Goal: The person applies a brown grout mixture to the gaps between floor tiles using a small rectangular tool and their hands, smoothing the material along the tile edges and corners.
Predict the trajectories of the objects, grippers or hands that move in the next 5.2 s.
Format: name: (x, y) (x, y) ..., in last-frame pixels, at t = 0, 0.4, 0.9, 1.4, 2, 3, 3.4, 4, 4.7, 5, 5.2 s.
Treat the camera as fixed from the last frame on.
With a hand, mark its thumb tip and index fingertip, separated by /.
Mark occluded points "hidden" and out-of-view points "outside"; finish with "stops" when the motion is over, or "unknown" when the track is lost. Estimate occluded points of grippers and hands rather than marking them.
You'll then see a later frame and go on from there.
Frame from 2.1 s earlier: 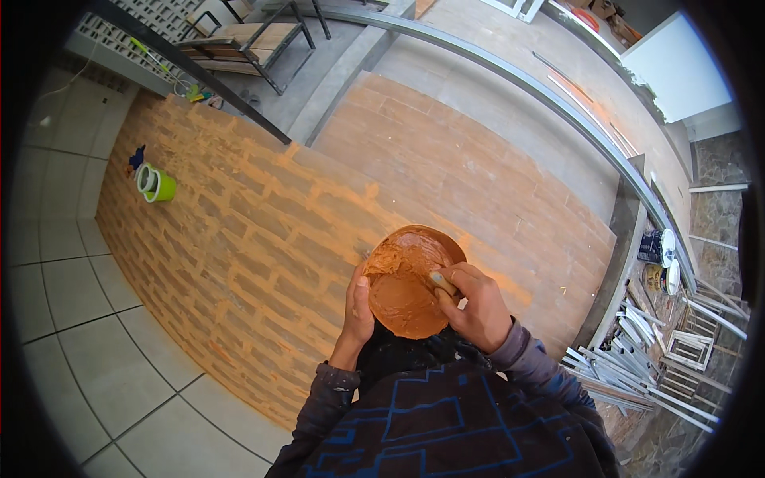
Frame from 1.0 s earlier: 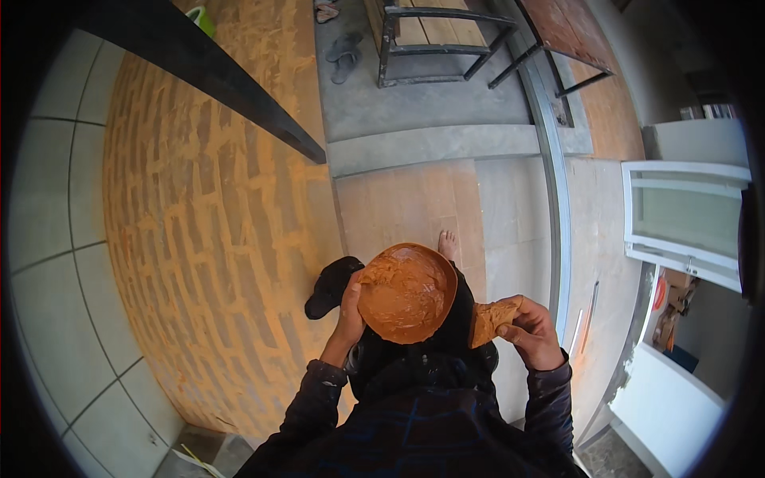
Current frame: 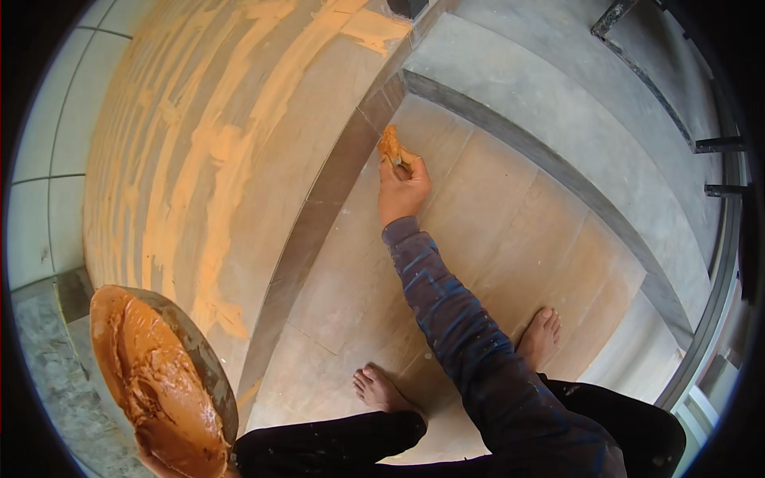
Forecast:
round bowl of orange grout: (165, 382) (180, 389) (163, 374) (164, 371) (172, 370) (177, 359) (176, 357) (191, 359) (187, 359) (128, 382) (152, 382)
small grout-covered putty knife: (390, 146) (364, 187) (357, 178) (378, 134) (353, 165) (357, 150) (363, 110) (388, 84) (387, 56) (308, 171) (313, 213)
left hand: (151, 424)/(125, 404) (175, 443)/(168, 415) (366, 370)/(360, 375) (364, 369)/(359, 372) (366, 374)/(361, 377) (367, 365)/(361, 369) (366, 367)/(361, 371) (369, 371)/(365, 375) (358, 377)/(353, 376) (103, 433)/(99, 400) (124, 431)/(123, 403)
right hand: (379, 164)/(389, 154) (375, 199)/(384, 187) (363, 186)/(371, 174) (362, 168)/(373, 149) (361, 179)/(365, 163) (355, 159)/(361, 147) (353, 131)/(367, 112) (379, 88)/(390, 78) (382, 68)/(396, 55) (326, 178)/(311, 172) (313, 217)/(309, 206)

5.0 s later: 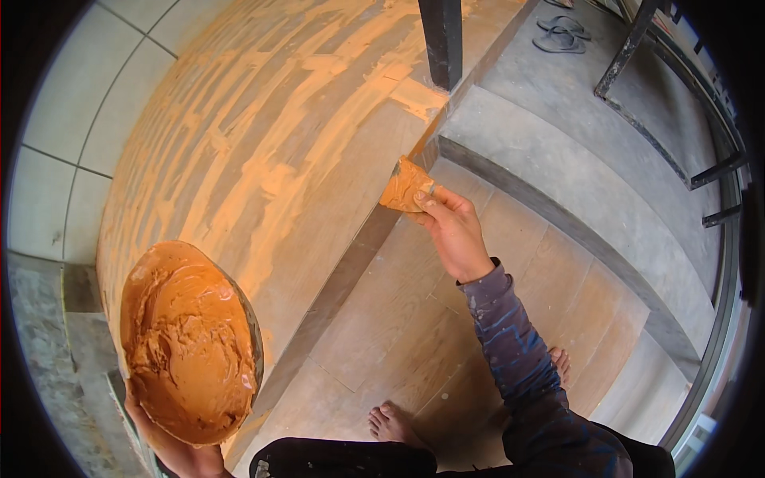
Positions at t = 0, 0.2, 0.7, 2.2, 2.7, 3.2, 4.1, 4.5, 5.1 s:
round bowl of orange grout: (191, 343) (210, 352) (176, 382) (207, 359) (210, 361) (208, 366) (209, 369) (215, 361) (219, 356)
small grout-covered putty knife: (409, 188) (405, 218) (317, 239) (336, 248) (354, 243) (343, 248) (324, 298) (320, 300) (370, 239)
left hand: (141, 388)/(142, 357) (156, 399)/(166, 370) (144, 424)/(149, 403) (191, 396)/(181, 384) (184, 401)/(185, 384) (184, 403)/(184, 387) (185, 404)/(183, 391) (191, 398)/(186, 386) (191, 393)/(191, 378)
right hand: (421, 193)/(409, 189) (406, 219)/(400, 214) (308, 242)/(324, 230) (340, 264)/(343, 244) (360, 260)/(356, 241) (360, 260)/(341, 251) (333, 305)/(327, 290) (331, 304)/(324, 285) (357, 261)/(360, 245)

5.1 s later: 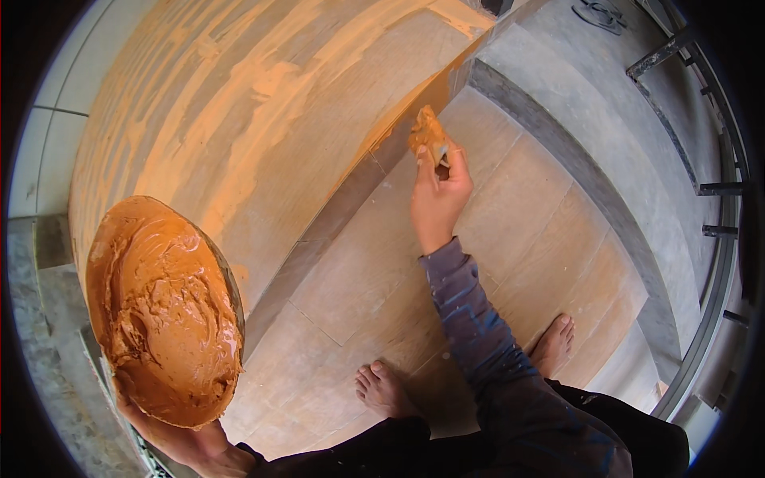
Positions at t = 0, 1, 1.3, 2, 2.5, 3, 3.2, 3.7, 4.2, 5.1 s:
round bowl of orange grout: (165, 312) (154, 319) (163, 321) (163, 309) (154, 348) (197, 336) (195, 361) (195, 391) (203, 347) (232, 323)
small grout-covered putty knife: (428, 135) (409, 137) (448, 128) (375, 94) (343, 242) (293, 276) (214, 378) (218, 423) (345, 271) (374, 208)
left hand: (123, 379)/(123, 351) (125, 386)/(116, 361) (136, 386)/(121, 363) (117, 375)/(121, 346) (129, 402)/(124, 381) (146, 383)/(156, 345) (153, 388)/(164, 353) (162, 410)/(173, 382) (164, 391)/(167, 358) (181, 367)/(188, 335)
right hand: (403, 164)/(410, 142) (397, 167)/(412, 136) (443, 151)/(451, 133) (381, 114)/(381, 107) (341, 260)/(348, 246) (293, 293)/(293, 268) (231, 383)/(211, 363) (224, 425)/(220, 413) (356, 270)/(356, 260) (373, 206)/(385, 201)

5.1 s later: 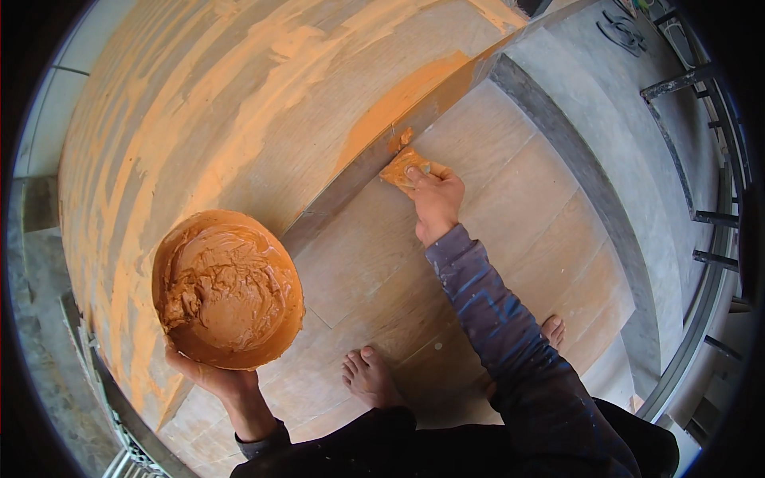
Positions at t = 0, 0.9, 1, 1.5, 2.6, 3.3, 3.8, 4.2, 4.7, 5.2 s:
round bowl of orange grout: (227, 290) (229, 297) (225, 297) (226, 298) (262, 284) (240, 294) (235, 287) (224, 294) (202, 315) (163, 350)
small grout-covered putty knife: (406, 171) (397, 168) (402, 161) (411, 150) (423, 175) (412, 159) (385, 152) (389, 164) (371, 152) (278, 222)
left hand: (162, 343)/(173, 303) (164, 346)/(175, 307) (161, 345)/(171, 307) (160, 349)/(171, 309) (191, 335)/(193, 291) (172, 350)/(178, 306) (167, 342)/(176, 299) (158, 347)/(169, 305) (147, 371)/(154, 328) (127, 406)/(126, 364)
right hand: (407, 168)/(419, 165) (390, 166)/(404, 162) (395, 159)/(410, 153) (407, 144)/(420, 141) (407, 197)/(425, 189) (410, 162)/(420, 150) (382, 165)/(396, 138) (385, 183)/(396, 156) (365, 180)/(377, 144) (289, 242)/(280, 246)

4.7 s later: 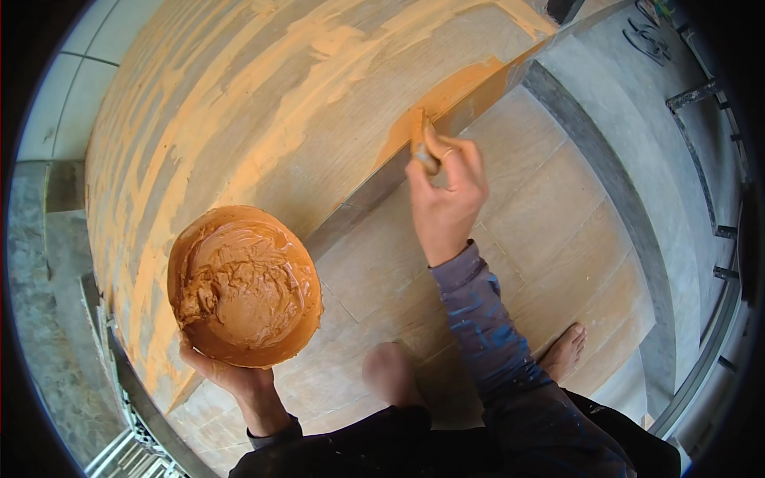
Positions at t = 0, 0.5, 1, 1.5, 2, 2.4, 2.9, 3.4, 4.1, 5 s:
round bowl of orange grout: (244, 287) (199, 318) (146, 394) (192, 333) (193, 328) (196, 323) (198, 317) (213, 310) (217, 303) (245, 288)
small grout-covered putty knife: (421, 139) (335, 195) (250, 331) (297, 208) (336, 246) (294, 211) (313, 237) (344, 223) (336, 184) (490, 129)
left hand: (180, 337)/(192, 297) (151, 373)/(157, 331) (124, 426)/(126, 393) (151, 388)/(153, 351) (152, 381)/(157, 345) unknown
right hand: (415, 164)/(428, 132) (343, 216)/(336, 216) (270, 347)/(263, 355) (327, 229)/(296, 198) (336, 254)/(334, 261) (309, 233)/(292, 210) (313, 250)/(311, 257) (344, 235)/(344, 241) (358, 205)/(341, 178) (469, 154)/(485, 140)

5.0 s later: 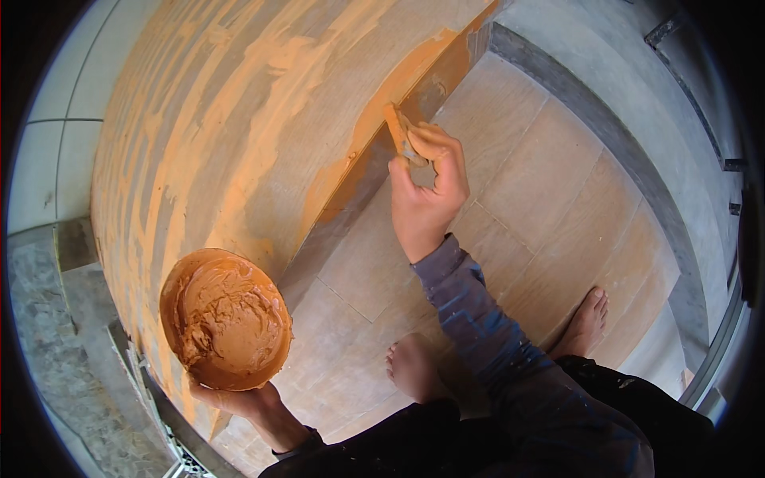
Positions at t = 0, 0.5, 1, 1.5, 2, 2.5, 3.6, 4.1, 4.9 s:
round bowl of orange grout: (225, 319) (218, 324) (217, 332) (211, 338) (191, 417) (223, 468) (247, 477) (213, 395) (202, 408)
small grout-covered putty knife: (399, 133) (327, 134) (399, 148) (342, 169) (220, 326) outside outside (248, 359) (203, 369)
left hand: (186, 375)/(188, 337) (180, 380)/(181, 345) (181, 387)/(183, 350) (180, 392)/(180, 358) (179, 461)/(175, 437) outside/(214, 473) outside (194, 420)/(197, 405) (188, 432)/(189, 418)
right hand: (386, 163)/(393, 146) (347, 147)/(335, 131) (392, 172)/(409, 158) (347, 185)/(349, 177) (237, 339)/(224, 334) outside/(209, 473) outside (249, 369)/(251, 355) (210, 374)/(200, 367)

